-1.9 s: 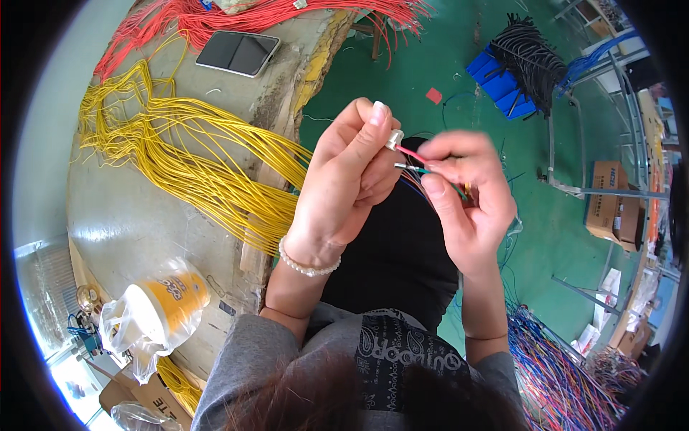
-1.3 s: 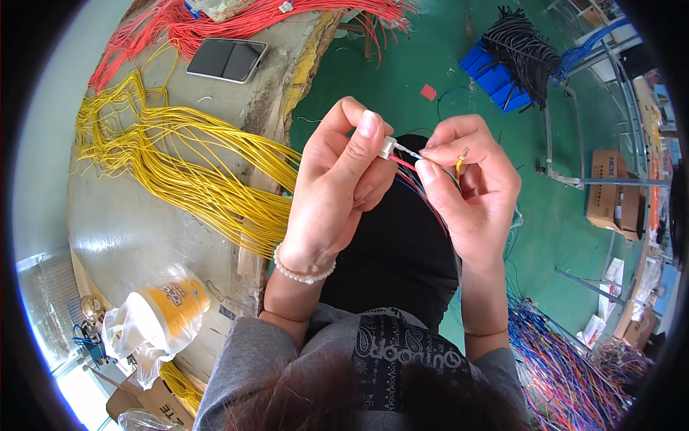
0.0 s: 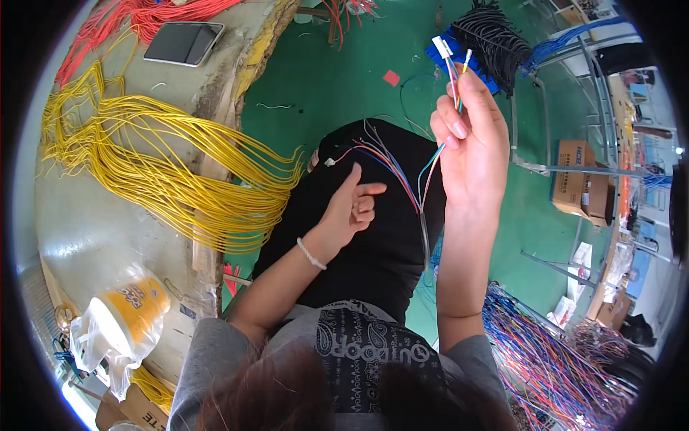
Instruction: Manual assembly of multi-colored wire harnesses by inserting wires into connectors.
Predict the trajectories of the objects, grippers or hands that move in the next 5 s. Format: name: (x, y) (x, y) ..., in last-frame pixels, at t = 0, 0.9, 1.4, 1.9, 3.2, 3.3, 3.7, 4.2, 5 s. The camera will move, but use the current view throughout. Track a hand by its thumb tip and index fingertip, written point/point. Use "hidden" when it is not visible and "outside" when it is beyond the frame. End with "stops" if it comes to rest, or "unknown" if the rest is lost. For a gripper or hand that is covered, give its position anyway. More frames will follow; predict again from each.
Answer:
multi-colored wire harness: (418, 194) (407, 175) (409, 183) (406, 182) (400, 183) stops
white plastic connector: (441, 46) (312, 117) (303, 129) (308, 138) (312, 133) (308, 131) (319, 137) (314, 127) (324, 131)
left hand: (361, 166)/(380, 185) (410, 158)/(408, 158) (398, 146)/(412, 154) (393, 144)/(408, 156) (377, 130)/(386, 134) (376, 129)/(385, 133) (387, 137)/(388, 134) (387, 135)/(384, 135) (391, 146)/(384, 144)
right hand: (473, 78)/(449, 70) (422, 122)/(423, 113) (428, 119)/(420, 116) (411, 122)/(406, 115) (401, 122)/(394, 119) (402, 120)/(393, 118) (401, 123)/(392, 118) (409, 120)/(400, 113) (401, 121)/(393, 109)

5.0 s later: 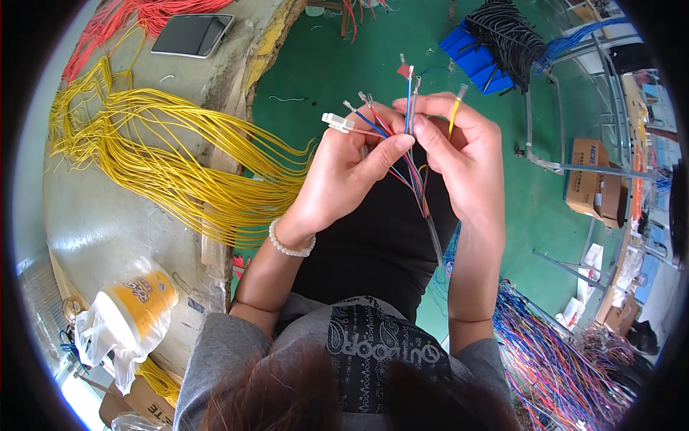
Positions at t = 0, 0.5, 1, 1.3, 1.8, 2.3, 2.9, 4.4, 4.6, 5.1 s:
multi-colored wire harness: (417, 181) (414, 191) (412, 195) (408, 193) (401, 170) (407, 166) (415, 166) (432, 193) (434, 194) (433, 176)
white plastic connector: (338, 123) (327, 100) (321, 97) (314, 96) (310, 96) (301, 104) hidden hidden hidden hidden
white plastic connector: hidden hidden hidden hidden hidden hidden hidden (381, 128) (384, 120) (398, 125)
left hand: (408, 139)/(401, 137) (396, 122)/(390, 131) (381, 109)/(375, 125) (370, 103)/(368, 119) (367, 102)/(366, 120) (345, 92)/(341, 102) (388, 128)/(394, 139) (381, 126)/(377, 107) (378, 116)/(384, 108) (387, 120)/(394, 111)
right hand: (418, 113)/(411, 100) (441, 100)/(425, 96) (452, 165)/(442, 154) (442, 173)/(444, 160) (398, 174)/(406, 172) (412, 170)/(420, 169) (418, 160)/(425, 149) (441, 131)/(437, 128) (443, 133)/(441, 130) (434, 150)/(437, 143)

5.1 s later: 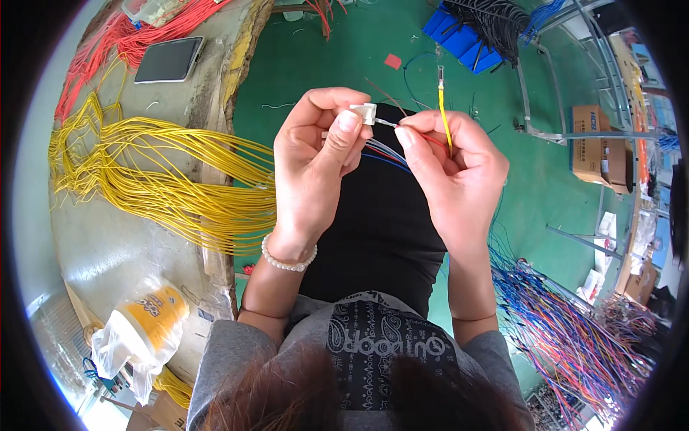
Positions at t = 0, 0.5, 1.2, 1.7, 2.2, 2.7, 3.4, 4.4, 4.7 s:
multi-colored wire harness: (409, 159) (407, 156) (404, 168) (411, 174) (406, 173) (410, 179) (410, 176) (403, 172) (400, 175)
white plastic connector: (365, 113) (379, 124) (351, 169) (392, 183) (370, 139) (397, 118) (428, 95) (453, 82) (421, 91)
left hand: (352, 111)/(360, 100) (375, 123)/(373, 111) (361, 105)/(353, 96) (353, 120)/(358, 116) (361, 116)/(359, 111) (381, 132)/(368, 121) (346, 131)/(346, 150) (359, 138)/(361, 144) (350, 142)/(355, 147)
right hand: (406, 132)/(408, 124) (406, 139)/(410, 131) (415, 128)/(402, 123) (428, 112)/(421, 99) (422, 155)/(422, 143) (410, 165)/(413, 159) (448, 113)/(427, 118) (470, 103)/(488, 92) (379, 136)/(380, 133)

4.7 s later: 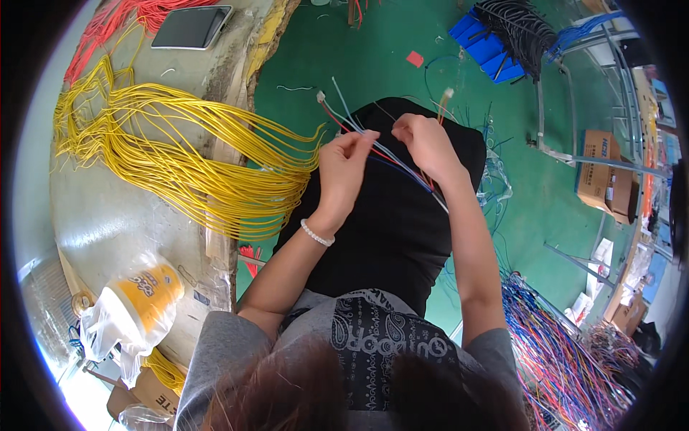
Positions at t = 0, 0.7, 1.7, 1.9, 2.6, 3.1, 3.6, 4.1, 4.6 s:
multi-colored wire harness: (417, 176) (391, 162) (394, 156) (414, 173) (407, 146) (405, 157) (409, 164) (421, 158) (424, 175)
white plastic connector: (321, 97) (336, 137) hidden hidden hidden hidden hidden hidden hidden
white plastic connector: (448, 94) (435, 102) (435, 101) (432, 99) (428, 100) (424, 102) (428, 106) stops
left hand: (371, 136)/(375, 141) (335, 135)/(330, 137) (368, 124)/(367, 128) (365, 123)/(365, 126) (394, 113)/(399, 112) (400, 115)/(405, 109) (408, 121)/(416, 110) (395, 114)/(395, 113) (394, 119)/(392, 104)
right hand: (399, 133)/(401, 130) (382, 155)/(388, 155) (403, 145)/(404, 139) (435, 145)/(435, 137) (401, 134)/(396, 127) (405, 126)/(404, 126) (421, 122)/(405, 134) (434, 132)/(428, 128) (423, 137)/(416, 141)

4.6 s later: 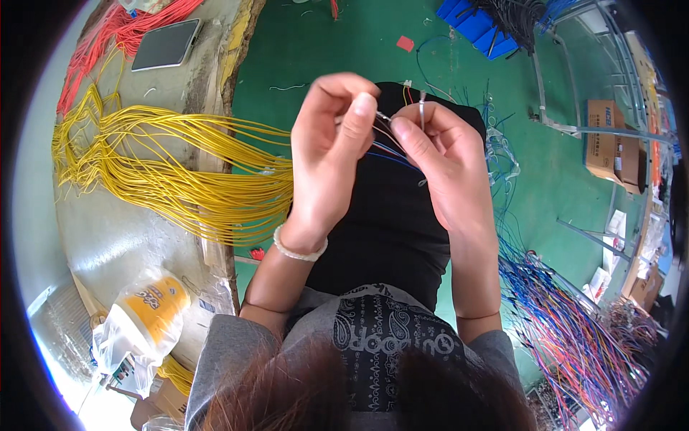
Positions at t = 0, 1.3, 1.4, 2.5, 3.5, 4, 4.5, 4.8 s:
multi-colored wire harness: (409, 159) (423, 149) (423, 149) (416, 147) (429, 147) (430, 147) (429, 151) (428, 152)
white plastic connector: (407, 84) (429, 85) stops
white plastic connector: hidden (372, 107) (374, 108) (383, 113) (394, 129) (387, 125) (388, 132) (392, 134)
left hand: (367, 104)/(364, 89) (366, 101)/(379, 92) (367, 102)/(378, 93) (373, 112)/(375, 103) (384, 118)/(388, 97) (384, 122)/(387, 104) (383, 129)/(386, 115) (384, 129)/(387, 114)
right hand: (402, 119)/(397, 124) (411, 132)/(412, 129) (411, 131)/(412, 129) (418, 118)/(404, 120) (422, 139)/(426, 134) (420, 141)/(427, 141) (422, 148)/(430, 150) (415, 148)/(422, 150)

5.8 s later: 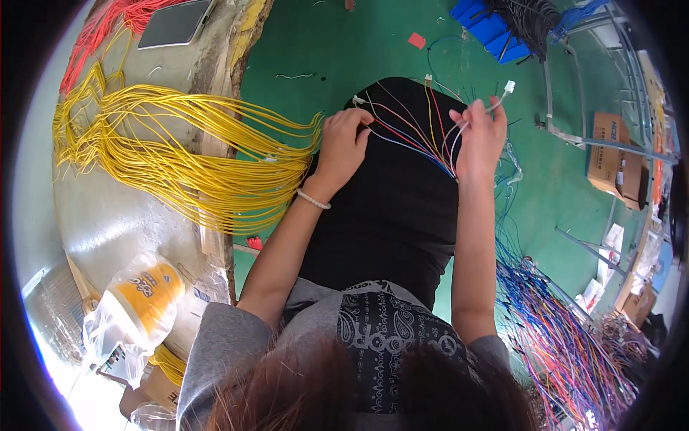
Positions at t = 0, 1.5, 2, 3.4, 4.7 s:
multi-colored wire harness: (433, 153) (427, 151) (432, 154) (442, 153) (452, 131)
white plastic connector: (356, 100) hidden hidden (360, 68) (366, 28)
white plastic connector: (428, 78) (433, 78) (450, 86) (472, 67) (519, 14)
white plastic connector: (509, 86) (418, 79) (448, 87) (455, 62) (498, 16)
left hand: (365, 130)/(370, 123) (372, 95)/(366, 104) (384, 83)/(374, 89) (393, 112)/(392, 91) (414, 104)/(410, 72)
right hand: (474, 98)/(484, 94) (437, 137)/(433, 143) (449, 129)/(443, 138) (463, 133)/(462, 127) (454, 138)/(479, 130)

